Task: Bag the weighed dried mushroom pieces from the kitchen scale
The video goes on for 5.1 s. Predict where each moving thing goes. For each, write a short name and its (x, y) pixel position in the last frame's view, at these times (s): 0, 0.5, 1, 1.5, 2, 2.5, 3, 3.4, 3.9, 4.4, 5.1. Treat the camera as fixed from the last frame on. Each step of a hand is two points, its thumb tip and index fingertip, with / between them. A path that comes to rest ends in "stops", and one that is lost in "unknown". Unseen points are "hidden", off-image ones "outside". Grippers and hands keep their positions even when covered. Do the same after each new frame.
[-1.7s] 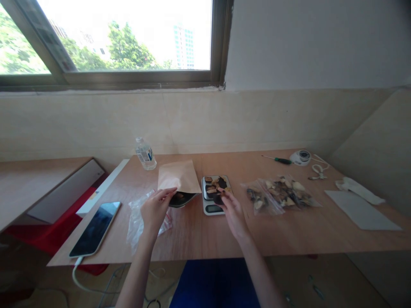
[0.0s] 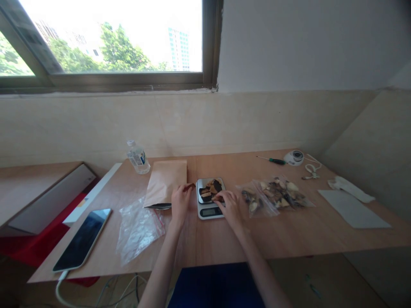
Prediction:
clear zip bag: hidden hidden hidden hidden hidden hidden hidden hidden hidden (121, 246) (202, 218)
dark brown mushroom slice: (193, 186) (217, 229) (237, 219) (241, 219) (240, 219) (240, 219) (240, 219) (240, 220) (241, 221) (242, 222) (243, 225)
round tan mushroom slice: hidden hidden hidden hidden (224, 194) (230, 195) (236, 195) (235, 197) (228, 193) (236, 195) (236, 195)
left hand: (192, 189)/(193, 186) (214, 230)/(211, 222) (191, 227)/(189, 222) (159, 222)/(152, 220) (152, 220)/(149, 220) (200, 212)/(202, 207) (166, 223)/(167, 218) (153, 224)/(153, 220) (155, 222)/(150, 220) (133, 234)/(130, 233) (188, 229)/(188, 220)
right hand: (215, 199)/(215, 197) (225, 216)/(220, 211) (240, 219)/(237, 215) (244, 215)/(244, 213) (224, 197)/(222, 191) (228, 196)/(228, 190) (241, 219)/(237, 215) (236, 201)/(234, 199) (227, 190)/(229, 190) (243, 215)/(243, 217) (212, 215)/(211, 217)

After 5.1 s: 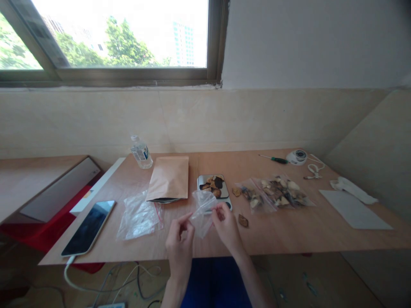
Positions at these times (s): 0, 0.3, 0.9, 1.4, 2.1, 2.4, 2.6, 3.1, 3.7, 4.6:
clear zip bag: (202, 212) (179, 186) (192, 199) (200, 204) (204, 207) (204, 206) (201, 206) (197, 205) (198, 206) (201, 205)
pile of dried mushroom pieces: (211, 186) (211, 186) (210, 187) (210, 184) (207, 191) (203, 195) (204, 205) (200, 213) (201, 216) (204, 211)
left hand: (188, 222)/(188, 214) (174, 195)/(174, 197) (184, 193)/(186, 196) (191, 193)/(191, 199) (195, 193)/(199, 197) (194, 193)/(200, 196) (189, 195)/(195, 198) (183, 196)/(189, 200) (185, 196)/(192, 201) unknown
right hand: (211, 210)/(211, 211) (213, 199)/(214, 183) (215, 188)/(211, 181) (217, 183)/(213, 181) (203, 187)/(201, 186) (197, 188)/(197, 190) (200, 183)/(195, 186) (202, 189)/(200, 181) (209, 173)/(209, 176) (208, 207)/(205, 195)

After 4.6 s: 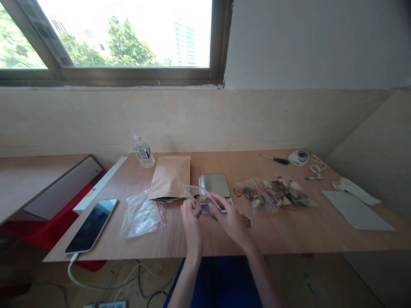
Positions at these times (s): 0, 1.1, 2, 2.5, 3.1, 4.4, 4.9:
clear zip bag: (204, 204) (214, 215) stops
pile of dried mushroom pieces: (207, 210) (214, 218) stops
right hand: (211, 206)/(208, 194) (235, 204)/(231, 202) (236, 206)/(233, 204) (231, 206)/(229, 205) (233, 207)/(231, 206) (229, 208)/(227, 209) (222, 211)/(222, 211)

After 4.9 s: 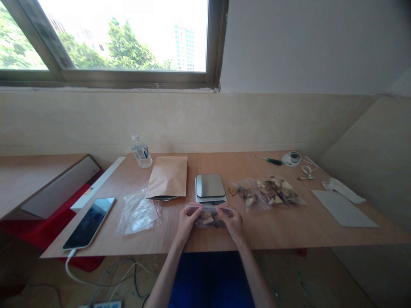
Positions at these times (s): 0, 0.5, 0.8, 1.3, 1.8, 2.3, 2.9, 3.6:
clear zip bag: (209, 216) (209, 217) (208, 218) (207, 218) (207, 212) (208, 214) (264, 186) (266, 187)
pile of dried mushroom pieces: (209, 218) (209, 219) (208, 220) (207, 222) (207, 217) (208, 219) (263, 190) (265, 189)
left hand: (202, 208)/(202, 208) (203, 209)/(203, 208) (204, 209)/(204, 209) (205, 210)/(205, 210) (206, 207)/(206, 206) (193, 197)/(201, 210) (180, 200)/(194, 205) (180, 206)/(192, 214)
right hand: (217, 209)/(216, 209) (218, 208)/(218, 210) (214, 210)/(213, 211) (213, 210)/(212, 212) (209, 205)/(209, 208) (218, 202)/(214, 204) (274, 180)/(274, 180) (233, 192)/(228, 189)

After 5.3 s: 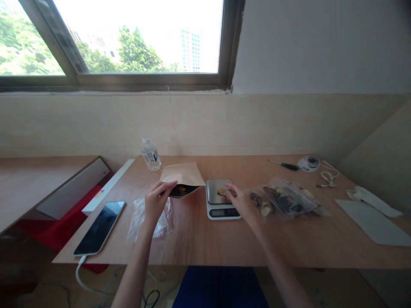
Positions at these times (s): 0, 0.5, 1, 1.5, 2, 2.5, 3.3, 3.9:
brown kraft paper pouch: (182, 179) (185, 182) (188, 184) (189, 183) (191, 182) (190, 179) stops
small handful of dried mushroom pieces: hidden hidden hidden hidden hidden (211, 215) (226, 180) (222, 179)
left hand: (173, 187)/(177, 182) (181, 190)/(183, 186) (182, 192)/(184, 188) (186, 191)/(187, 187) (188, 191)/(190, 187) (189, 185)/(190, 181) (187, 179)/(187, 175) (185, 179)/(185, 176)
right hand: (229, 190)/(223, 185) (189, 198)/(183, 194) (184, 201)/(179, 201) (196, 203)/(186, 200) (198, 201)/(190, 196) (193, 191)/(193, 193) (230, 184)/(225, 180) (223, 177)/(220, 179)

